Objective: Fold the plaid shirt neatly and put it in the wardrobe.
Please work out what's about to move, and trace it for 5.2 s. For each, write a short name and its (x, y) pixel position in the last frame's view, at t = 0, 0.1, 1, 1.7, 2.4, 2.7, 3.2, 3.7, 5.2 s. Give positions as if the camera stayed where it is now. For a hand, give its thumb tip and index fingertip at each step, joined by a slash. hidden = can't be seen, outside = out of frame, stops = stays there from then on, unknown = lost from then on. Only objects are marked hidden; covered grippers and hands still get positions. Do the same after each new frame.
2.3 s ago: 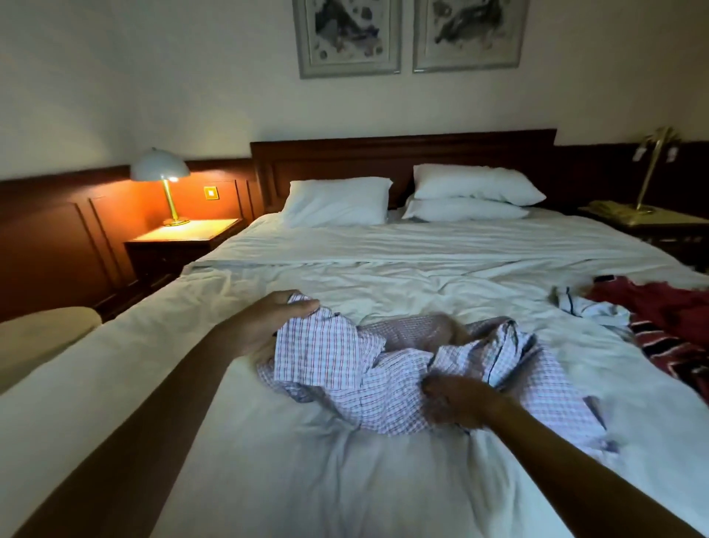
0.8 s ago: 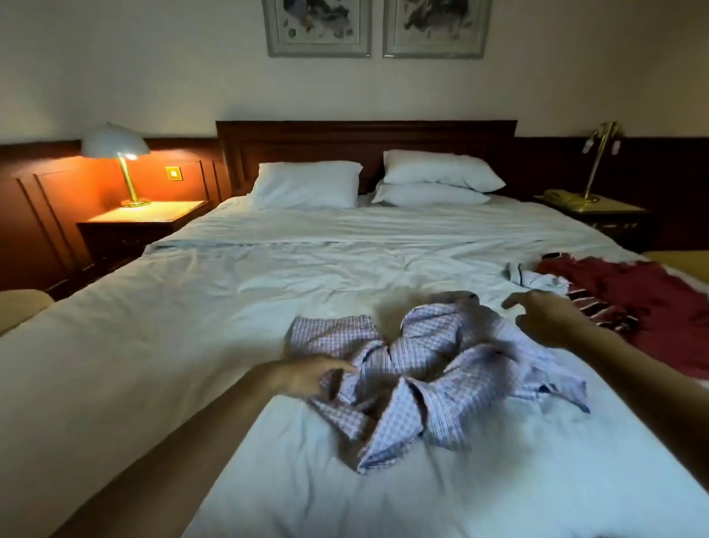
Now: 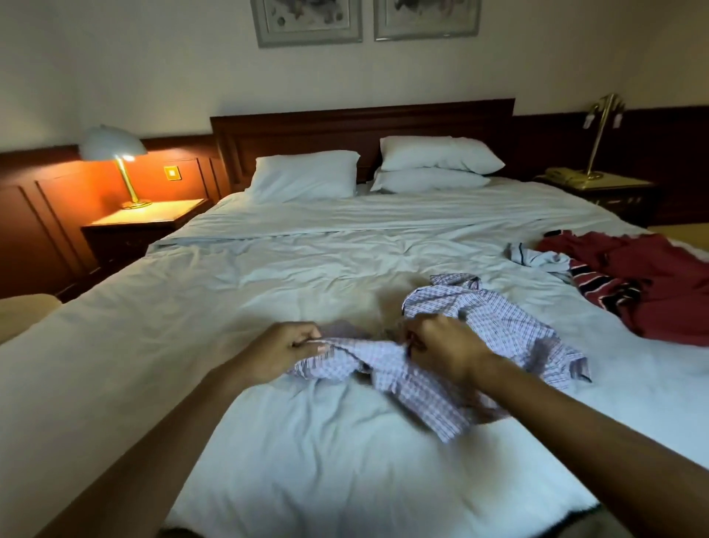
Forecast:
purple plaid shirt: (465, 338) (420, 337) (439, 392) (443, 212) (356, 135) (320, 108) (342, 334) (336, 346) (350, 49)
left hand: (326, 350)/(316, 354) (350, 329)/(344, 336) (401, 346)/(419, 336) (377, 207)/(375, 203) (302, 57)/(279, 72) outside (329, 413)/(334, 379) (308, 288)/(296, 300) outside
right hand: (413, 346)/(404, 338) (436, 298)/(423, 294) (511, 330)/(488, 319) (458, 55)/(460, 43) outside outside (364, 372)/(364, 359) (383, 334)/(377, 324) outside

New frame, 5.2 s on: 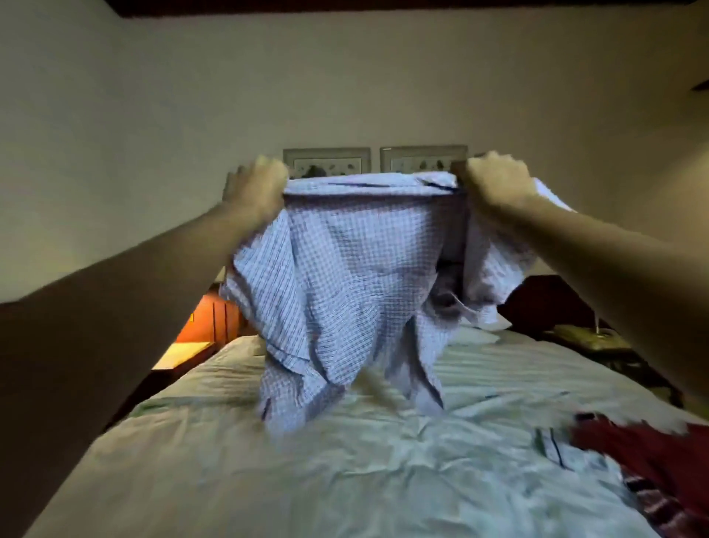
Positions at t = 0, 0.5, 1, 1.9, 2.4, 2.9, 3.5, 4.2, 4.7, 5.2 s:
purple plaid shirt: (366, 277) (362, 506) outside outside outside outside outside outside outside outside
right hand: (473, 184)/(466, 178) outside outside outside outside outside outside (351, 490)/(360, 467) (352, 467)/(359, 454) outside/(395, 517)

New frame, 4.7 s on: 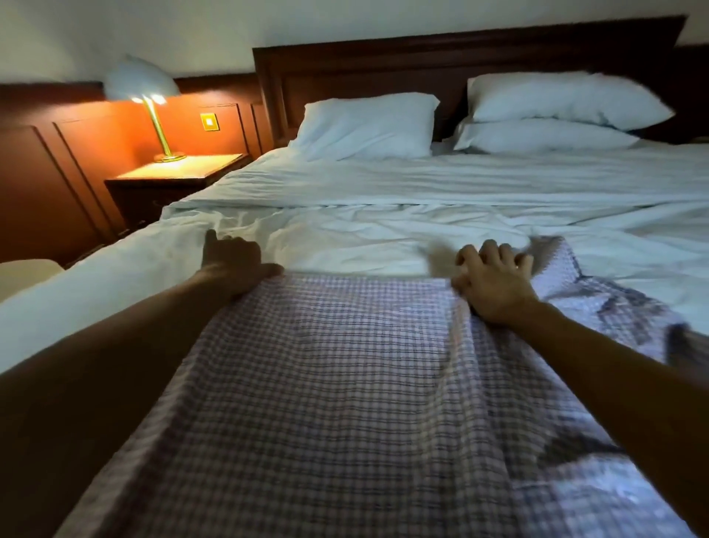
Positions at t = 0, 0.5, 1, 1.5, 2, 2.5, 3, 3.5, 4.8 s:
purple plaid shirt: (399, 394) (464, 440) outside outside outside outside outside outside outside
left hand: (282, 264)/(249, 264) (449, 385)/(437, 338) (529, 461)/(511, 389) (506, 501)/(462, 427) (479, 485)/(450, 423) outside/(447, 478) outside/(458, 496) outside/(457, 502) outside
right hand: (456, 277)/(465, 262) (577, 406)/(541, 345) outside/(699, 458) outside outside outside outside unknown

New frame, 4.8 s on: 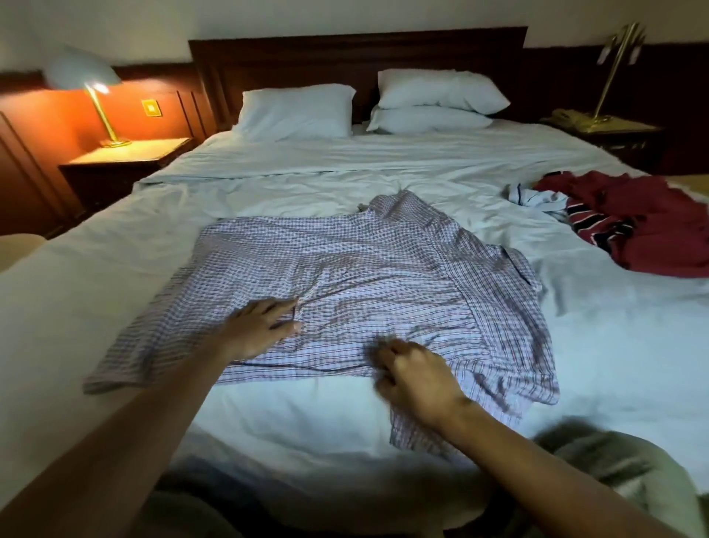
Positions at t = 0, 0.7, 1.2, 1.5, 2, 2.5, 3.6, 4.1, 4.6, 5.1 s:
purple plaid shirt: (354, 305) (344, 303) (336, 298) (336, 303) (342, 287) (336, 276) (338, 271) (325, 271) (303, 268) (314, 270)
left hand: (300, 322)/(295, 299) (222, 319)/(209, 295) (168, 335)/(149, 296) (272, 289)/(259, 274) (317, 247)/(294, 231) (295, 226)/(282, 230) (274, 226)/(263, 234) (273, 225)/(265, 226) (260, 226)/(247, 228) (227, 223)/(217, 212)
right hand: (382, 387)/(384, 366) (387, 332)/(385, 303) (352, 310)/(344, 305) (382, 279)/(394, 267) (377, 243)/(383, 226) (372, 210)/(361, 201) (430, 203)/(431, 202) (353, 199)/(365, 196) (310, 237)/(316, 217) (318, 222)/(325, 208)

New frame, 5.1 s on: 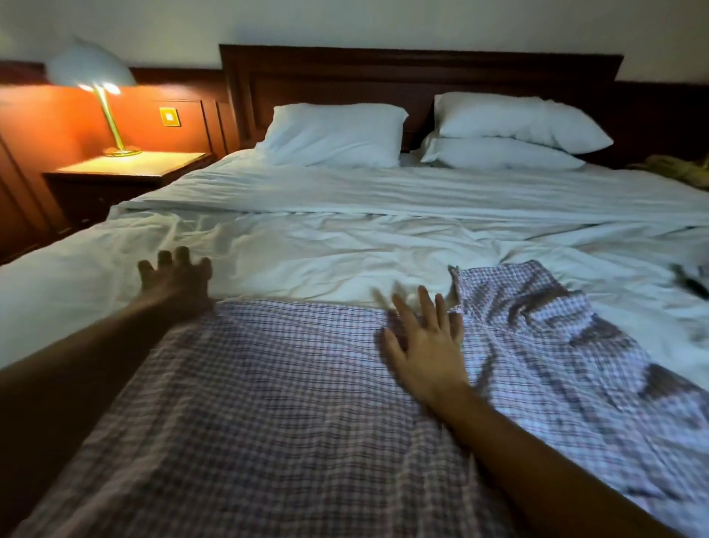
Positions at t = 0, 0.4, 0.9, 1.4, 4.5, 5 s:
purple plaid shirt: (366, 410) (412, 418) (488, 404) (475, 416) outside outside
left hand: (220, 300)/(206, 277) (482, 369)/(485, 330) (529, 300)/(534, 280) (462, 383)/(461, 343) unknown
right hand: (384, 326)/(395, 293) (541, 307)/(542, 298) (619, 328)/(617, 291) (542, 338)/(538, 321) outside outside

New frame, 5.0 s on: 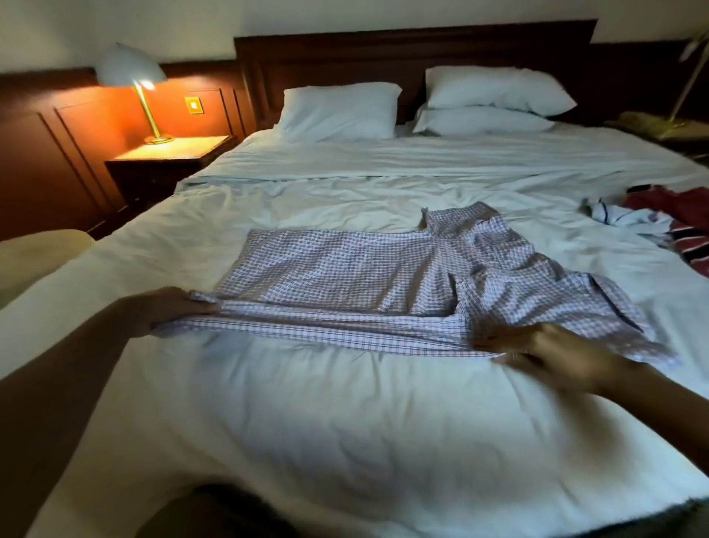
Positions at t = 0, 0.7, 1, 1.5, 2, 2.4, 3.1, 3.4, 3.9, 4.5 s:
purple plaid shirt: (404, 294) (397, 300) (399, 297) (404, 298) (410, 296) (431, 293) (430, 298) (423, 296) (417, 299) (439, 290)
left hand: (221, 310)/(214, 319) (312, 324)/(289, 329) (289, 308)/(264, 323) (291, 310)/(298, 298) (508, 341)/(504, 307) (479, 321)/(461, 299) (470, 332)/(446, 317) (480, 298)/(451, 307) (474, 280)/(460, 271) (464, 313)/(483, 297)
right hand: (495, 355)/(476, 346) (419, 312)/(424, 311) (417, 309)/(427, 308) (499, 305)/(494, 300) (554, 314)/(550, 295) (616, 340)/(664, 362) (643, 358)/(664, 379) (602, 311)/(609, 306) (546, 276)/(561, 276) (610, 313)/(596, 284)

